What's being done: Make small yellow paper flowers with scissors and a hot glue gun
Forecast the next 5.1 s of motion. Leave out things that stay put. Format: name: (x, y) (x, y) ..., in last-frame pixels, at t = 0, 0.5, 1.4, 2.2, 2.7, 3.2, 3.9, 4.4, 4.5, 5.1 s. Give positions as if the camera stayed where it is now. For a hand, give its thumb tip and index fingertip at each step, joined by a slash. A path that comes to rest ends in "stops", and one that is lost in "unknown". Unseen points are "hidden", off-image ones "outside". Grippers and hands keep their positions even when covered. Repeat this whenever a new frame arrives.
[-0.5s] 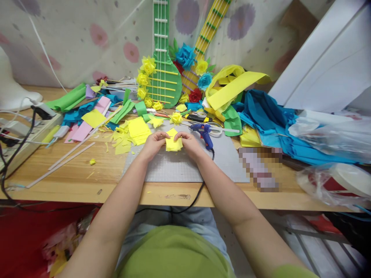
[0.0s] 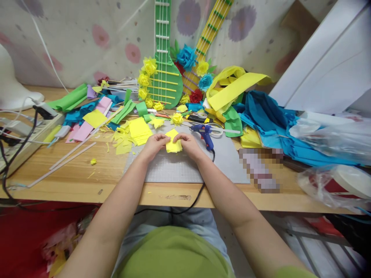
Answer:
white-handled scissors: (213, 131) (213, 131) (213, 131) (213, 131) (213, 125) (231, 74) (184, 137) (182, 143) (182, 142) (184, 139)
small folded yellow paper piece: (173, 145) (172, 144) (170, 140) (162, 135) (161, 134) (155, 132) (149, 132) (152, 133) (154, 134) (161, 133)
left hand: (172, 138)/(169, 140) (171, 139)/(164, 137) (172, 136)/(168, 132) (164, 132)/(160, 133) (160, 132)/(158, 132) (150, 130)/(153, 129) (143, 130)/(145, 127) (147, 131)/(148, 128) (149, 131)/(150, 129) (158, 128)/(158, 131)
right hand: (182, 144)/(174, 143) (178, 139)/(175, 136) (172, 135)/(177, 136) (217, 132)/(218, 131) (213, 128)/(213, 125) (229, 76)/(223, 81) (190, 127)/(178, 144) (188, 130)/(178, 152) (187, 131)/(177, 153) (188, 130)/(178, 148)

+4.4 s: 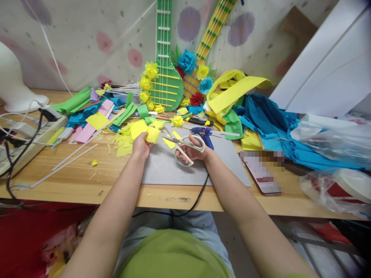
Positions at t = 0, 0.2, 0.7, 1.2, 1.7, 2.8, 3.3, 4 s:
white-handled scissors: (182, 145) (182, 144) (183, 141) (183, 143) (182, 141) (177, 136) (187, 129) (189, 129)
small folded yellow paper piece: (152, 135) (155, 136) (162, 135) (160, 134) (166, 136) (168, 152) (168, 138) (155, 131)
left hand: (148, 133)/(149, 131) (150, 133)/(151, 131) (158, 131)/(159, 133) (157, 130)/(158, 133) (163, 131)/(162, 134) (169, 147)/(167, 150) (173, 138)/(171, 137) (157, 131)/(155, 130)
right hand: (188, 133)/(178, 154) (188, 133)/(177, 155) (188, 133)/(178, 150) (186, 135)/(179, 150) (185, 131)/(178, 148) (171, 150)/(175, 142) (174, 135)/(181, 133) (179, 136)/(184, 134)

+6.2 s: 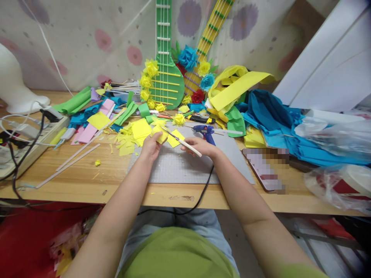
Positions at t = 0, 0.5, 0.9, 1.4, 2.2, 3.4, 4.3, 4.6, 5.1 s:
white-handled scissors: (181, 142) (183, 143) (182, 144) (183, 144) (183, 144) (185, 129) (167, 146) (182, 133) (188, 130)
small folded yellow paper piece: (161, 137) (161, 137) (162, 139) (162, 140) (162, 140) (168, 137) (165, 137) (170, 138) (172, 135)
left hand: (162, 132)/(161, 128) (162, 134)/(161, 128) (164, 136)/(164, 132) (164, 136)/(163, 133) (167, 138)/(166, 135) (171, 135)/(170, 134) (173, 140)/(170, 143) (172, 137)/(172, 139) (177, 140)/(177, 141)
right hand: (180, 150)/(185, 150) (181, 151)/(186, 151) (180, 151)/(186, 151) (180, 152)/(186, 151) (181, 152)/(186, 151) (173, 136)/(180, 134) (167, 148)/(173, 145) (177, 139)/(180, 136) (176, 137)/(183, 134)

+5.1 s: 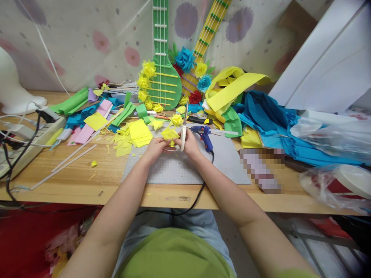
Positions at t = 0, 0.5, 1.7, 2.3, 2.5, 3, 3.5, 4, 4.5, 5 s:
white-handled scissors: (184, 130) (186, 130) (181, 132) (182, 136) (173, 144) (173, 145) (173, 144) (177, 144) (178, 145) (180, 145)
small folded yellow paper piece: (169, 135) (169, 135) (166, 139) (153, 127) (150, 127) (156, 128) (156, 130) (159, 133) (160, 136) (162, 138)
left hand: (174, 140)/(174, 142) (168, 133)/(171, 137) (171, 144)/(167, 145) (153, 130)/(152, 130) (149, 128)/(147, 129) (157, 130)/(154, 131) (158, 130)/(155, 131) (160, 134)/(157, 134) (162, 137)/(160, 136) (164, 138)/(161, 138)
right hand: (172, 137)/(180, 134) (174, 136)/(181, 134) (176, 140)/(180, 134) (175, 140)/(180, 139) (168, 152)/(175, 148) (165, 148)/(173, 151) (166, 148)/(175, 151) (172, 151)/(179, 153) (174, 154)/(181, 154) (176, 153)/(183, 153)

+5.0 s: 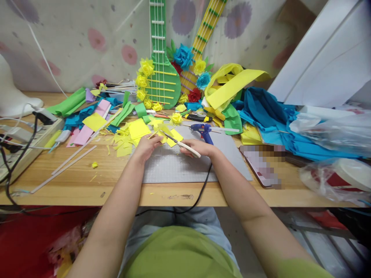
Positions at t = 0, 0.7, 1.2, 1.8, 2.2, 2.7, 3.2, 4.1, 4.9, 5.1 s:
small folded yellow paper piece: (162, 137) (163, 139) (163, 139) (163, 136) (162, 133) (159, 130) (162, 132) (161, 135) stops
left hand: (164, 137)/(161, 137) (166, 138)/(165, 136) (166, 138)/(164, 136) (159, 133)/(157, 133) (163, 131)/(161, 131) (158, 128)/(158, 129) (163, 131)/(161, 132) (161, 133)/(158, 133) (160, 136)/(157, 137) (161, 136)/(158, 137)
right hand: (177, 152)/(184, 152) (178, 152)/(185, 152) (178, 151)/(186, 151) (178, 148)/(187, 150) (170, 150)/(177, 143) (171, 151)/(178, 142) (172, 148)/(178, 142) (173, 148)/(181, 146) stops

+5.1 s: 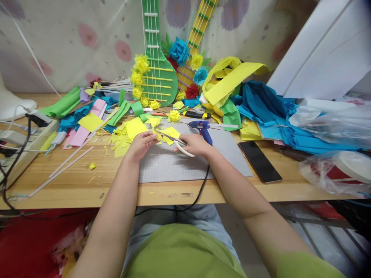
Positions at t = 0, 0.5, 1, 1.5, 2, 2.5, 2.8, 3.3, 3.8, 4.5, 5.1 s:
white-handled scissors: (177, 142) (178, 142) (179, 137) (176, 137) (177, 136) (182, 130) (181, 129) (176, 139) stops
small folded yellow paper piece: (158, 136) (160, 138) (164, 136) (166, 138) (167, 138) (171, 137) (171, 137) (159, 131) stops
left hand: (158, 135)/(155, 136) (160, 137)/(157, 138) (161, 136)/(159, 137) (167, 139)/(167, 140) (166, 140)/(167, 138) (171, 135)/(169, 138) (170, 135)/(167, 138) (158, 129)/(155, 131) (160, 131)/(158, 133) stops
right hand: (173, 149)/(181, 146) (173, 148)/(181, 146) (172, 140)/(178, 144) (169, 141)/(168, 140) (169, 143)/(171, 140) (171, 136)/(178, 132) (170, 135)/(176, 131) (173, 146)/(180, 140) (171, 149)/(178, 141) (172, 148)/(178, 142) (174, 147)/(182, 143)

